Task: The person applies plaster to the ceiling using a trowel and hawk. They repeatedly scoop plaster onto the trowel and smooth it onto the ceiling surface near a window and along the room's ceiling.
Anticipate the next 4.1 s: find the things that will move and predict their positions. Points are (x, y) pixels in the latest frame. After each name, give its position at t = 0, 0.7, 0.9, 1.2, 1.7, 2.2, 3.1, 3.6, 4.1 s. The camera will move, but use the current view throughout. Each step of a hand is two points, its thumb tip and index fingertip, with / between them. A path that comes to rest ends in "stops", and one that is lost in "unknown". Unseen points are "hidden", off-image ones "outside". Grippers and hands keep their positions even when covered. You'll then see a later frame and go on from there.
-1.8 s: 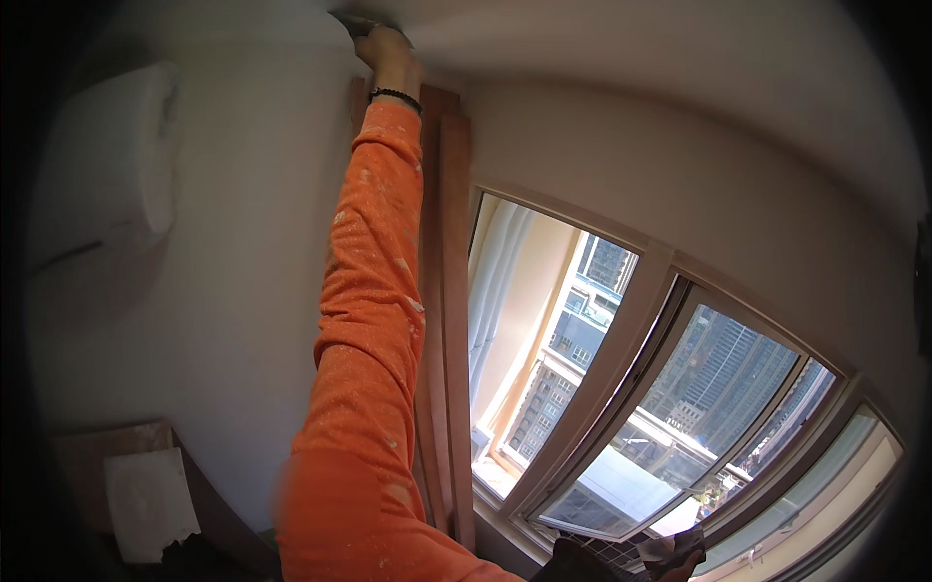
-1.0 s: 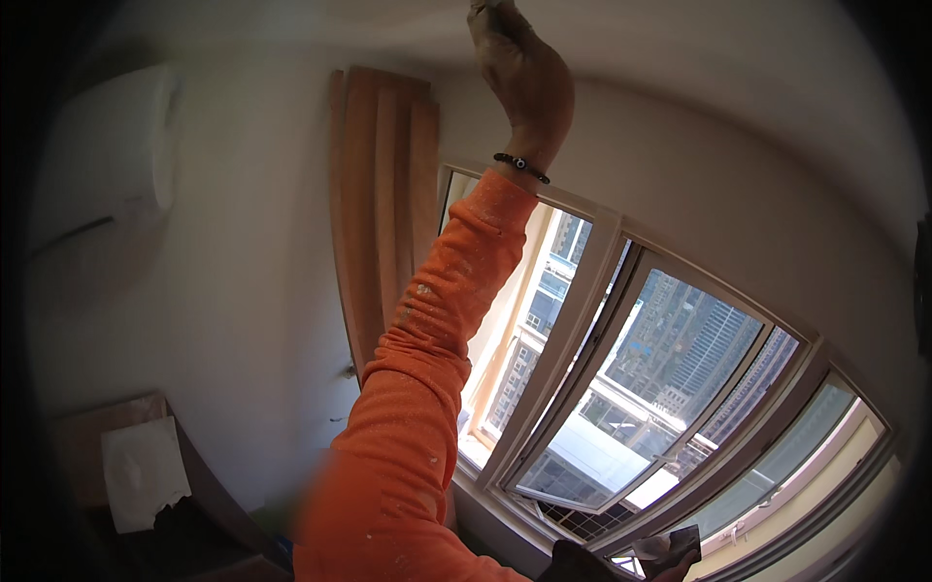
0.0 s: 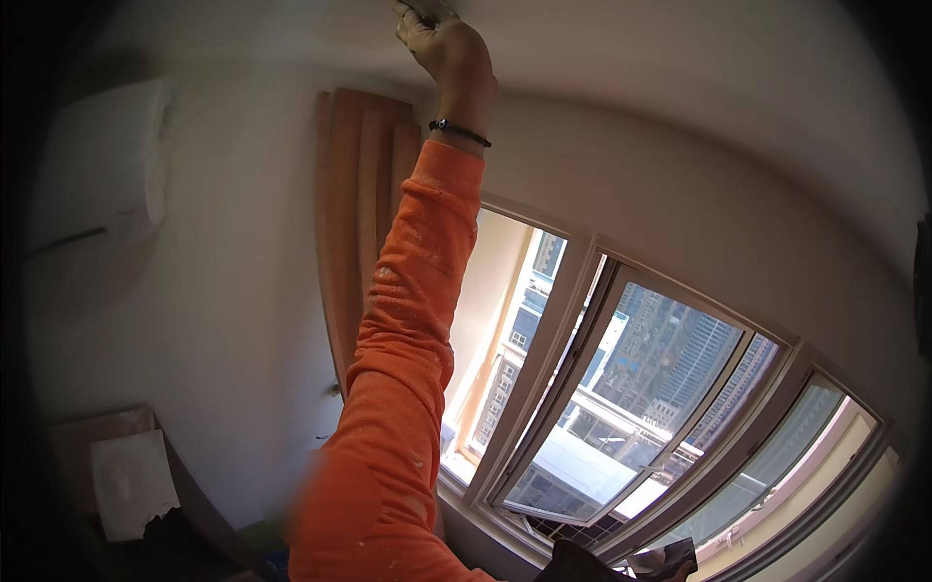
metal plastering blade: (427, 7) (333, 65) (344, 45) (332, 69) (393, 25) (417, 53) (459, 20) (701, 520) (418, 179)
metal plastering blade: (664, 560) (647, 547) (639, 540) (636, 533) (657, 560) (658, 564) (658, 568) (639, 552) (647, 510)
left hand: (436, 7)/outside (340, 62)/(347, 63) (366, 36)/(359, 38) (339, 67)/(350, 61) (406, 12)/(396, 10) (422, 61)/(424, 53) outside (658, 539)/(704, 515) (413, 201)/(424, 192)
right hand: (690, 562)/(679, 548) (671, 545)/(662, 532) (665, 537)/(655, 525) (662, 529)/(652, 517) (682, 557)/(671, 545) (685, 563)/(673, 551) (679, 563)/(677, 549) (642, 553)/(641, 529) (645, 517)/(652, 500)

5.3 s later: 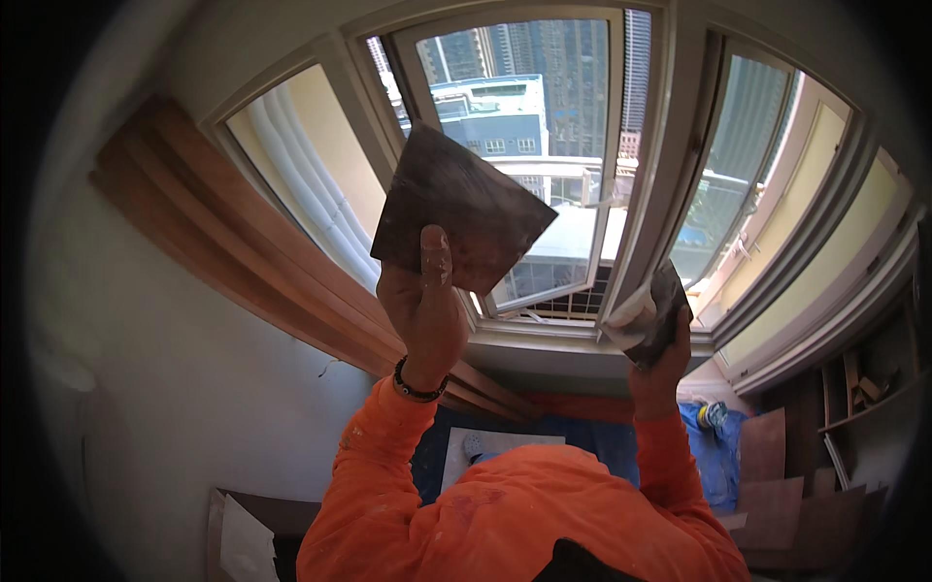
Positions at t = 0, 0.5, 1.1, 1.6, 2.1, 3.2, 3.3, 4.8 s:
metal plastering blade: (459, 208) (540, 355) (560, 359) (447, 368) (362, 360) (288, 525) (277, 528) (216, 520)
metal plastering blade: (650, 314) (629, 307) (577, 316) (535, 295) (397, 325) (398, 348) (395, 350) (318, 394)
left hand: (431, 226)/(437, 200) (520, 340)/(523, 327) (545, 398)/(572, 374) (433, 374)/(432, 356) (344, 344)/(360, 334) (293, 520)/(282, 520) (287, 530)/(276, 528) (218, 527)/(216, 524)
right hand: (690, 312)/(671, 289) (627, 319)/(642, 294) (594, 318)/(563, 314) (547, 291)/(533, 280) (409, 298)/(390, 297) (394, 331)/(390, 340) (391, 333)/(387, 342) (310, 375)/(306, 382)

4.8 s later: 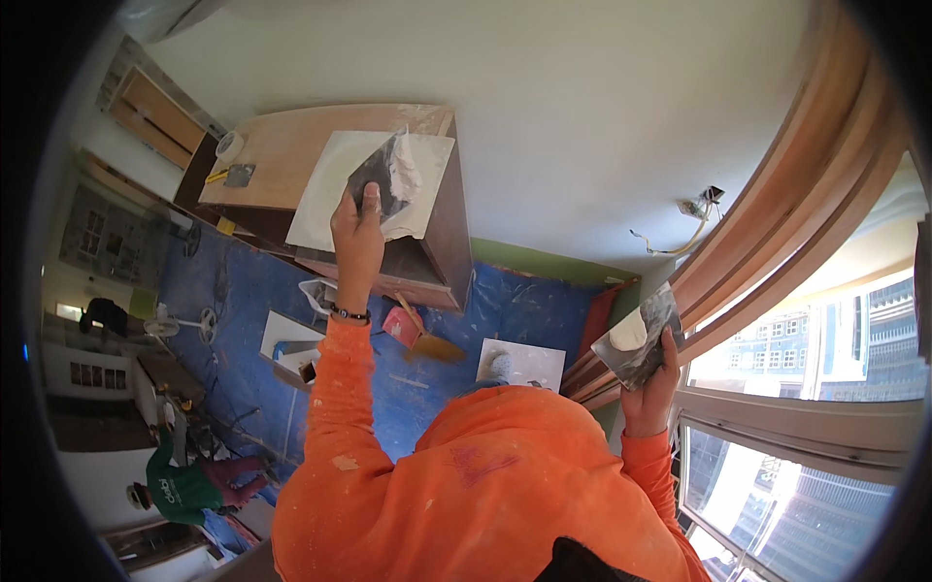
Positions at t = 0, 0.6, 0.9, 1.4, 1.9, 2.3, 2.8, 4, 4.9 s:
metal plastering blade: (383, 179) (641, 378) (652, 381) (716, 442) (694, 467) (690, 435) (706, 458) (698, 495) hidden
metal plastering blade: (639, 336) (682, 392) (729, 430) (688, 488) (706, 497) (678, 484) (697, 483) (734, 505) (697, 577)
left hand: (373, 190)/(376, 179) (615, 399)/(647, 394) (643, 374)/(653, 358) (707, 444)/(718, 421) (675, 468)/(693, 463) (692, 424)/(696, 420) (690, 478)/(696, 442) (682, 489)/(704, 502) unknown
right hand: (666, 331)/(652, 311) (708, 383)/(693, 365) (754, 445)/(748, 414) (726, 484)/(709, 456) (730, 496)/(724, 479) (705, 479)/(696, 464) (719, 498)/(716, 473) (756, 520)/(751, 500) outside

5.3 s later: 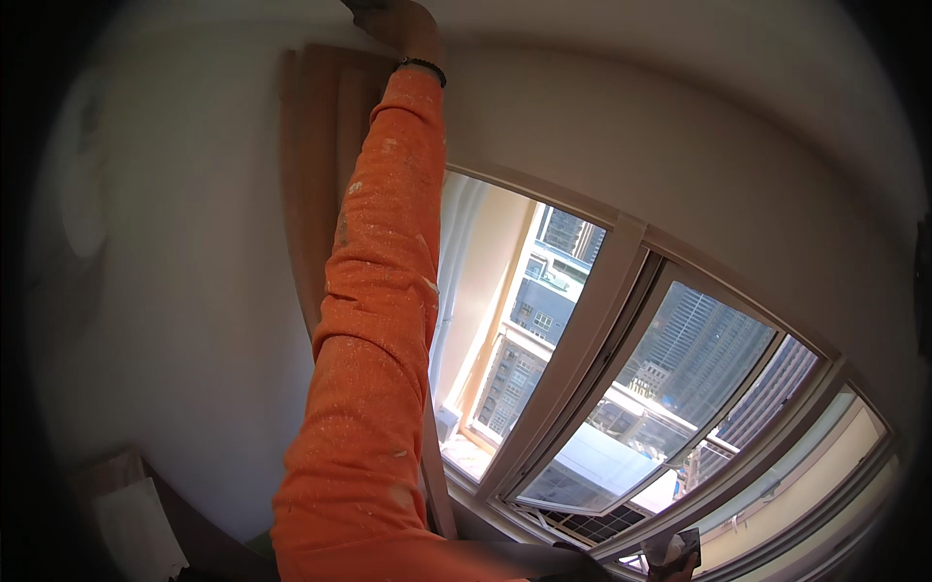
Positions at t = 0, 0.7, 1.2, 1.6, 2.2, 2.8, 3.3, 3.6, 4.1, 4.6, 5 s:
metal plastering blade: (364, 6) outside outside (587, 2) outside (341, 4) (366, 27) outside outside outside outside
metal plastering blade: (673, 551) (661, 551) outside outside (665, 552) outside (685, 570) (673, 552) (688, 581) (682, 569) (672, 554)
left hand: outside outside outside (628, 28)/(607, 5) outside outside (388, 22)/(405, 20) (341, 6)/(355, 1) outside (522, 13)/(509, 2) (352, 1)/outside
right hand: (692, 552)/(689, 538) (664, 550)/(673, 539) outside outside/(715, 576) (685, 555)/(679, 540) outside (703, 572)/(696, 560) (676, 548)/(681, 536) (709, 579)/(702, 567) (702, 575)/(692, 566) (691, 554)/(683, 539)

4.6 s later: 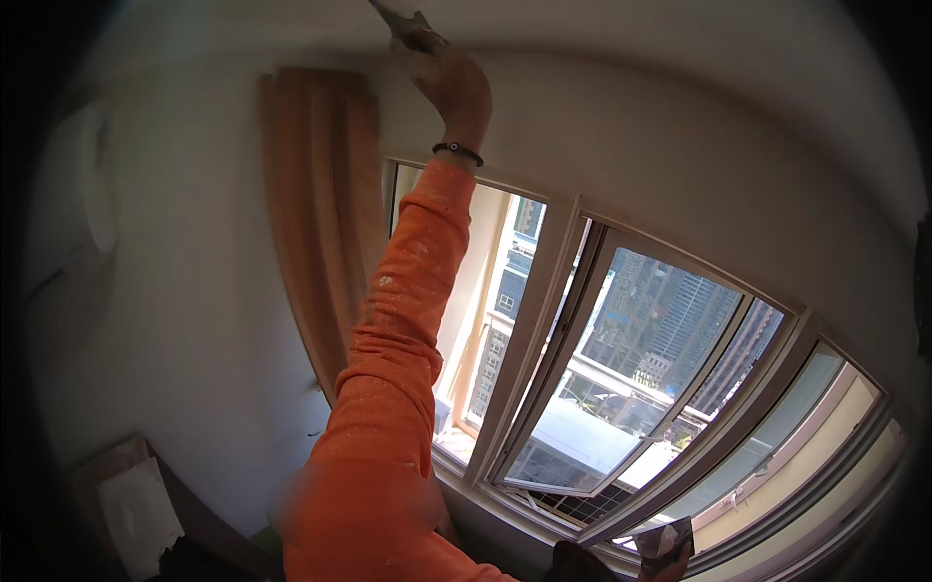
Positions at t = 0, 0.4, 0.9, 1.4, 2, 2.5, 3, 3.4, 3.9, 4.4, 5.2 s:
metal plastering blade: (405, 25) (296, 28) outside (545, 219) (285, 55) (287, 53) outside (420, 177) (590, 483) (590, 536) (600, 531)
metal plastering blade: (664, 543) (648, 524) (674, 550) (679, 553) (662, 524) (623, 511) (642, 528) (664, 545) (652, 525) (636, 534) (661, 581)
left hand: (425, 33)/(422, 23) (312, 31)/(320, 26) outside (529, 227)/(506, 193) (303, 46)/(311, 49) (332, 78)/(316, 69) outside outside (578, 481)/(588, 472) (587, 520)/(591, 516) (585, 541)/(599, 530)
right hand: (685, 549)/(675, 540) (668, 524)/(660, 510) (689, 548)/(691, 535) (703, 554)/(697, 537) (684, 528)/(678, 512) (623, 511)/(636, 499) (646, 520)/(657, 507) (689, 546)/(683, 529) (685, 532)/(674, 513) (656, 534)/(629, 530) (689, 578)/(677, 563)

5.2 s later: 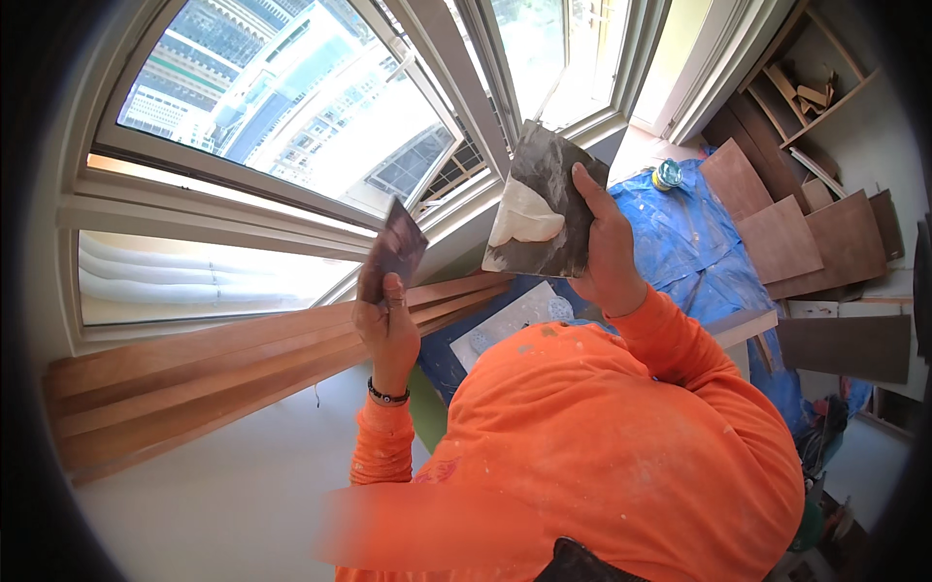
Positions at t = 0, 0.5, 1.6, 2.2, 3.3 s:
metal plastering blade: (393, 253) (423, 245) (502, 252) (207, 292) hidden
metal plastering blade: (546, 204) (516, 283) (555, 166) (583, 140) (466, 172)
left hand: (395, 280)/(389, 256) (395, 268)/(395, 245) (480, 283)/(513, 240) (204, 318)/(194, 298) unknown
right hand: (581, 168)/(542, 163) (526, 250)/(484, 236) (582, 146)/(557, 142) (618, 116)/(592, 108) (489, 153)/(467, 136)

